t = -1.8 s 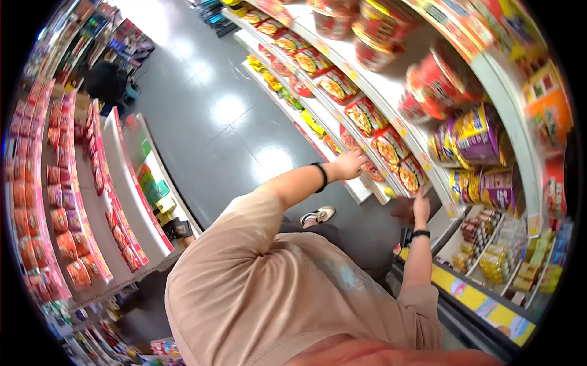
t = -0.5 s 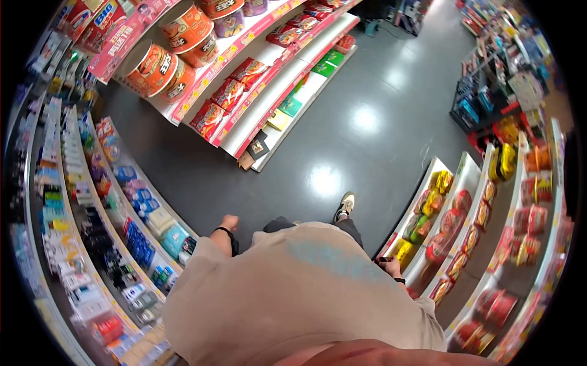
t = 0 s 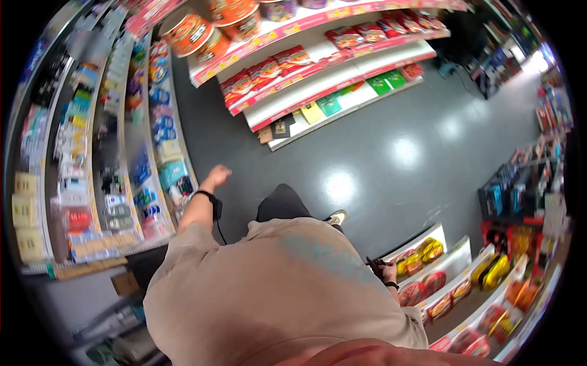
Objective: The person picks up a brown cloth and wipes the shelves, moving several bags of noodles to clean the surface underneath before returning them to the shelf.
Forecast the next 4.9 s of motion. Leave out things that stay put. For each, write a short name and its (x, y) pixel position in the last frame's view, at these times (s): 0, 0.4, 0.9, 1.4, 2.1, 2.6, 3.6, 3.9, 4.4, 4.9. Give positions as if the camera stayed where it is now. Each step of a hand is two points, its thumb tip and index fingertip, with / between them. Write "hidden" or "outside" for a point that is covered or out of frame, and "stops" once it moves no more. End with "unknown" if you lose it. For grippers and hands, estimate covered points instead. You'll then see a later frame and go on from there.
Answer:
brown cloth: (376, 267) (388, 232) (384, 221) (410, 137) (363, 54) (351, 47) (308, 69) (309, 63) (316, 76) (333, 120)
pair of red noodle bags: (250, 80) (250, 80) (250, 80) (250, 80) (269, 77) (262, 81) (263, 80) (251, 87) (268, 134) (272, 123)
red BIG noodle bag: (293, 60) (293, 60) (293, 60) (293, 60) (293, 60) (293, 60) (291, 66) (288, 61) (297, 66) (315, 105)
left hand: (231, 172)/(227, 175) (231, 110)/(221, 114) (238, 91)/(233, 90) (216, 84)/(220, 84) (260, 69)/(258, 73) (254, 72)/(255, 74) (250, 71)/(255, 73) (240, 87)/(246, 88) (255, 139)/(263, 136) (268, 124)/(271, 127)
right hand: (378, 267)/(386, 263) (392, 234)/(399, 229) (386, 220)/(394, 217) (418, 129)/(421, 130) (352, 36)/(362, 39) (350, 28)/(353, 33) (298, 55)/(304, 64) (295, 50)/(301, 60) (310, 64)/(309, 68) (326, 108)/(328, 113)

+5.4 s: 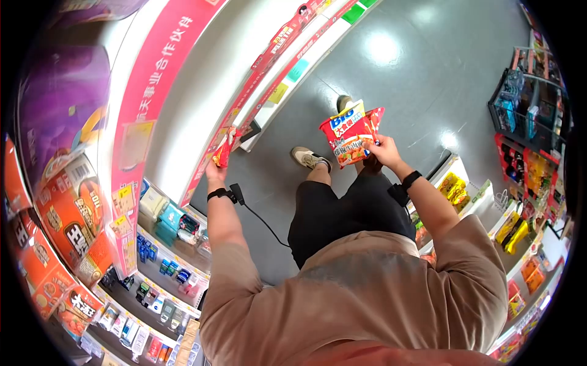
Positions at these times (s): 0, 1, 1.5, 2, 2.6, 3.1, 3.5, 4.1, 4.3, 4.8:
brown cloth: (372, 163) (308, 122) (276, 105) (315, 128) (300, 154) (296, 238) (291, 252) (405, 214) (411, 176) (463, 136)
red BIG noodle bag: (351, 134) (249, 123) (248, 117) (248, 111) stops
red BIG noodle bag: (290, 0) (290, 0) (290, 0) (290, 0) outside outside outside (356, 129) (362, 103) (390, 102)
left hand: (209, 149)/(216, 146) (216, 156)/(216, 158) (217, 157)/(214, 159) (299, 166)/(264, 146) (312, 156)/(285, 143) (290, 235)/(264, 231) (252, 263)/(266, 240) (392, 179)/(388, 155) (399, 138)/(394, 122) (434, 111)/(424, 98)
right hand: (364, 143)/(365, 140) (254, 124)/(261, 119) (254, 96)/(264, 96) (303, 108)/(310, 117) outside outside (380, 12)/outside (436, 190)/(426, 126) (465, 80)/(426, 17) outside

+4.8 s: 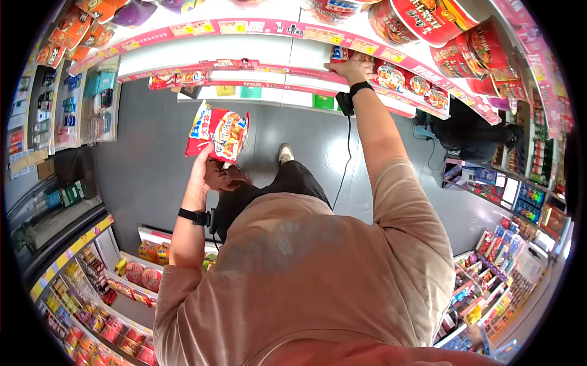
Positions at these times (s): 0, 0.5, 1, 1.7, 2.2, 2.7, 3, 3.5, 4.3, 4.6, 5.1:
brown cloth: (223, 177) (234, 164) (227, 171) (210, 185) (208, 167) (193, 152) (199, 152) (209, 171) (209, 142) (217, 120) (228, 104)
red BIG noodle bag: (218, 133) (234, 123) hidden hidden hidden hidden hidden hidden hidden hidden hidden
red BIG noodle bag: (341, 57) (352, 57) (229, 136) (213, 149) (212, 134) (186, 117) (194, 117) (204, 135) (203, 113) (214, 102) (233, 85)
red BIG noodle bag: hidden hidden hidden (382, 57) (314, 69) (189, 115) (211, 122) (218, 141) (219, 119) (227, 98) (232, 76)
red BIG noodle bag: hidden hidden hidden hidden hidden hidden hidden (387, 44) (362, 53) (331, 79) (288, 91)
left hand: (210, 142)/(225, 141) (228, 133)/(245, 133) (222, 144)/(239, 148) (202, 161)/(212, 156) (203, 147)/(212, 145) (194, 125)/(205, 128) (201, 121)/(212, 123) (206, 145)/(218, 144) (207, 114)/(216, 113) (215, 100)/(225, 99) (223, 88)/(229, 87)
right hand: (330, 64)/(365, 52) (344, 53)/(355, 46) (246, 158)/(241, 120) (375, 73)/(394, 69) (324, 88)/(326, 87) (200, 152)/(194, 141) (258, 104)/(261, 91) (376, 51)/(389, 43) (369, 68)/(372, 65) (337, 113)/(339, 108) (290, 101)/(289, 99)

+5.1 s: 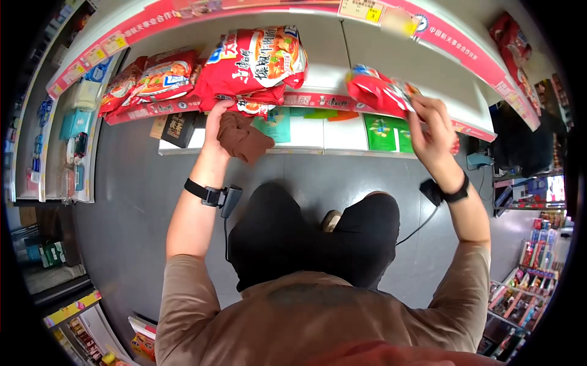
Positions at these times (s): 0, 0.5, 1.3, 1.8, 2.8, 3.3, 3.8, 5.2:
brown cloth: (243, 137) (250, 132) (190, 206) (75, 258) (138, 236) (291, 255) (310, 142) (320, 138)
red BIG noodle bag: (252, 96) (254, 49) stops
red BIG noodle bag: (254, 59) (270, 30) stops
red BIG noodle bag: (390, 96) (329, 53) (329, 65) (329, 65) (329, 65) hidden hidden hidden
red BIG noodle bag: hidden (529, 79) (529, 79) (529, 79) (529, 61) (435, 105) (352, 64) (333, 66)
red BIG noodle bag: hidden (539, 103) (539, 103) (539, 103) (539, 103) (539, 103) (539, 103) (526, 83)
left hand: (230, 98)/(245, 97) (236, 90)/(249, 96) (168, 155)/(178, 165) (35, 236)/(43, 233) (82, 172)/(98, 179) (299, 158)/(341, 177) (318, 67)/(331, 78) (330, 84)/(294, 67)
right hand: (414, 113)/(417, 106) (356, 70)/(357, 65) (441, 166)/(438, 146) (554, 133)/(554, 135) (543, 74)/(543, 75) (504, 143)/(517, 158) (400, 94)/(410, 96) (535, 91)/(534, 90)

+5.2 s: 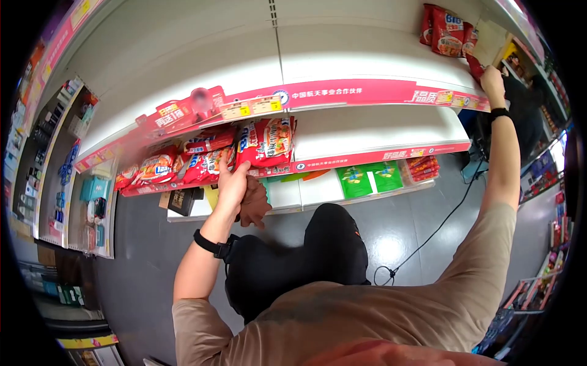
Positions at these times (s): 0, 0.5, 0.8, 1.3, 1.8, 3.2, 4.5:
brown cloth: (253, 202) (263, 210) (256, 214) (239, 230) (229, 234) (129, 267) (108, 264)
red BIG noodle bag: (476, 69) (400, 114) (317, 176) (323, 141) stops
pair of red BIG noodle bags: (447, 31) (447, 31) (447, 31) (447, 31) (447, 31) (424, 35) (384, 129)
left hand: (249, 163)/(230, 154) (258, 174)/(236, 155) (248, 179)/(226, 164) (222, 201)/(205, 191) (204, 204)/(195, 198) (97, 234)/(102, 235) (67, 212)/(77, 217)
right hand: (487, 70)/(487, 70) (439, 162)/(438, 151) (352, 183)/(351, 178) (338, 155)/(339, 148) (386, 60)/(386, 43) (450, 9)/(451, 14) (371, 142)/(367, 137)

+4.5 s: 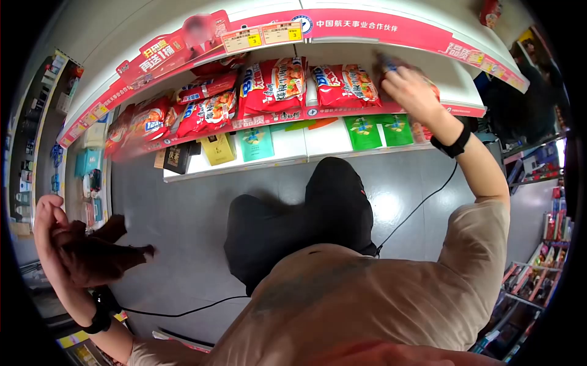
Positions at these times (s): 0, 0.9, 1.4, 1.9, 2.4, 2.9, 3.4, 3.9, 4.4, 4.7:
brown cloth: (94, 253) (140, 248) (128, 267) (126, 267) (131, 260) (109, 260) (107, 271) (92, 263) (125, 293) hidden
red noodle bags: (491, 12) (493, 11) (490, 10) (489, 13) (499, 11) (512, 111) (442, 84) (446, 90) stops
left hand: (41, 203)/(54, 204) (88, 193)/(99, 200) (67, 221)/(77, 222) (69, 222)/(77, 221) (74, 218)/(84, 215) (55, 212)/(64, 211) (53, 230)/(62, 230) (59, 219)/(68, 226) (98, 226)/(114, 223) unknown
right hand: (397, 90)/(393, 84) (497, 19)/(493, 1) (485, 11)/outside (490, 4)/(496, 5) unknown

